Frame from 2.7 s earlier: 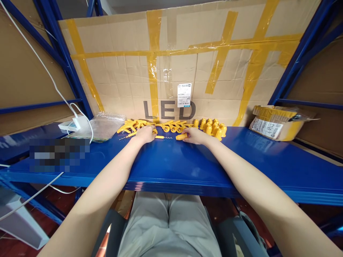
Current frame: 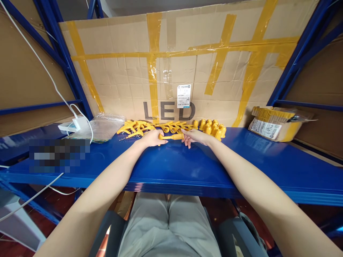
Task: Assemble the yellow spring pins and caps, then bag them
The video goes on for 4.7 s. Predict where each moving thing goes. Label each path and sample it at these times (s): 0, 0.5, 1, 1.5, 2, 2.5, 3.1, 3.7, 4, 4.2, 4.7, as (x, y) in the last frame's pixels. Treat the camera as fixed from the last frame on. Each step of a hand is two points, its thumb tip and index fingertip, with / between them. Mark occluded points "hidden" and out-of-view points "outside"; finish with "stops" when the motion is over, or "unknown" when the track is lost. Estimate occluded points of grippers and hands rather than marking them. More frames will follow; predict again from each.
yellow T-handle spring pin: (163, 137) (163, 137) (163, 138) (163, 138) (163, 138) (164, 136) (156, 122) hidden hidden hidden hidden
yellow bell-shaped cap: (177, 136) (177, 138) (177, 138) (177, 138) (177, 137) (178, 133) (164, 125) hidden hidden hidden hidden
yellow T-handle spring pin: hidden hidden hidden hidden hidden hidden hidden (152, 129) (152, 129) (152, 129) (144, 122)
left hand: (168, 142)/(163, 138) (168, 142)/(162, 138) (167, 142)/(162, 139) (169, 142)/(163, 138) (168, 142)/(163, 138) (169, 140)/(166, 134) (155, 128)/(155, 125) (149, 139)/(152, 132) (148, 137)/(152, 131) (147, 134)/(150, 130) (142, 124)/(142, 120)
right hand: (179, 128)/(183, 142) (178, 134)/(182, 139) (180, 142)/(182, 139) (180, 131)/(181, 140) (180, 132)/(181, 139) (181, 129)/(181, 129) (163, 125)/(158, 120) (161, 131)/(160, 128) (160, 131)/(159, 127) (163, 131)/(159, 127) (179, 136)/(175, 128)

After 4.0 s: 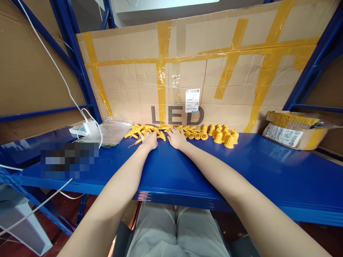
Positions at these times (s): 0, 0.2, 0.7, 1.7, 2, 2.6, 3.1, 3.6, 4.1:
yellow T-handle spring pin: (160, 134) (160, 134) (152, 127) (160, 132) (169, 142) (171, 145) stops
yellow bell-shaped cap: (219, 137) (219, 137) (219, 137) (209, 140) (206, 141) (199, 140) (195, 144) (189, 144) (189, 144)
left hand: (155, 141)/(159, 136) (155, 139)/(158, 135) (149, 129)/(150, 125) (162, 127)/(158, 125) (169, 139)/(168, 134) (175, 149)/(170, 145) (174, 149)/(170, 145) (175, 149)/(172, 145) (171, 148)/(171, 146)
right hand: (168, 136)/(166, 131) (171, 136)/(167, 132) (188, 141)/(184, 133) unknown

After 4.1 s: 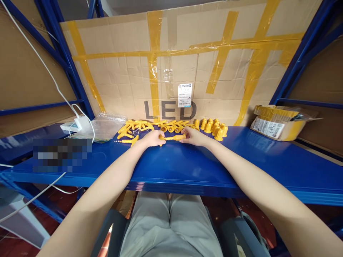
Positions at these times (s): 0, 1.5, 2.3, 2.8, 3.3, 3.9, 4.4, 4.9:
left hand: (163, 142)/(164, 140) (164, 142)/(164, 139) (164, 142)/(164, 139) (164, 142)/(165, 139) (167, 141)/(165, 138) (170, 141)/(164, 139) stops
right hand: (180, 141)/(181, 134) (180, 130)/(187, 140) (180, 140)/(182, 137) (180, 131)/(186, 141) (180, 129)/(185, 142) (181, 126)/(184, 142) (181, 140)/(182, 138) (181, 139)/(182, 139)

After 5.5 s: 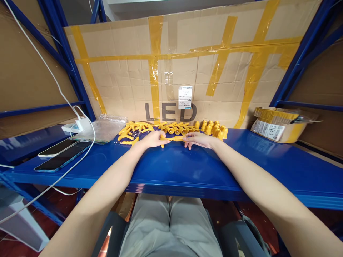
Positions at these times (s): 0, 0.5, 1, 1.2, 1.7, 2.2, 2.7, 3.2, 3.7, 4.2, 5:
yellow T-handle spring pin: (165, 138) (165, 139) (165, 139) (165, 139) (165, 139) (165, 139) (165, 138) (168, 117) hidden hidden hidden
yellow bell-shaped cap: (179, 138) (179, 138) (180, 139) (180, 139) (180, 139) (179, 139) (179, 138) (179, 117) hidden hidden hidden
left hand: (171, 142)/(164, 141) (171, 142)/(165, 141) (171, 142)/(164, 141) (171, 142)/(165, 141) (171, 142)/(165, 141) (171, 143)/(165, 141) (171, 142)/(166, 140) (155, 127)/(154, 129) (147, 133)/(146, 131) (147, 139)/(147, 132) (146, 136)/(148, 134)
right hand: (181, 140)/(182, 141) (181, 133)/(182, 142) (183, 145)/(178, 134) (183, 144)/(177, 134) (182, 143)/(179, 138) (181, 141)/(180, 140) (181, 137)/(181, 137) (175, 120)/(178, 114) (161, 131)/(155, 128) (157, 132)/(155, 124) (181, 140)/(173, 135)

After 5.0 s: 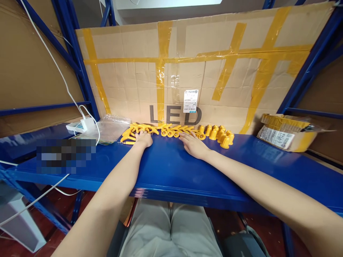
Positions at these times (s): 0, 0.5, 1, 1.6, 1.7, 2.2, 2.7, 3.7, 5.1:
yellow T-handle spring pin: (143, 129) (145, 128) (147, 123) (155, 127) (155, 127) (162, 131) (168, 141) (169, 143) (171, 142)
yellow bell-shaped cap: (225, 143) (225, 143) (225, 143) (206, 144) (205, 144) (203, 141) (199, 142) (192, 144) (188, 142)
left hand: (150, 139)/(151, 136) (147, 137)/(150, 133) (144, 130)/(148, 124) (155, 127)/(157, 126) (157, 127)/(158, 126) (162, 133)/(164, 132) (168, 144)/(172, 141) (164, 146)/(168, 141) (171, 145)/(170, 142)
right hand: (185, 144)/(177, 139) (220, 137)/(219, 133) (222, 140)/(223, 138) (201, 142)/(205, 138) (200, 142)/(204, 139) (198, 148)/(203, 144) (195, 148)/(199, 144) (193, 146)/(189, 141) (187, 145)/(183, 140)

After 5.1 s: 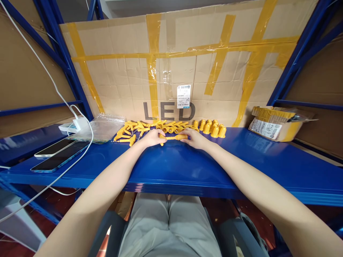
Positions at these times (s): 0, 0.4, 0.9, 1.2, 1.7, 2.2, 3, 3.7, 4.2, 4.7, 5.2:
right hand: (181, 140)/(177, 135) (180, 139)/(178, 134) (181, 138)/(184, 140) (182, 128)/(186, 142) (183, 136)/(184, 134) (182, 133)/(185, 138) (183, 129)/(184, 138) (181, 128)/(182, 137) (179, 139)/(180, 134) stops

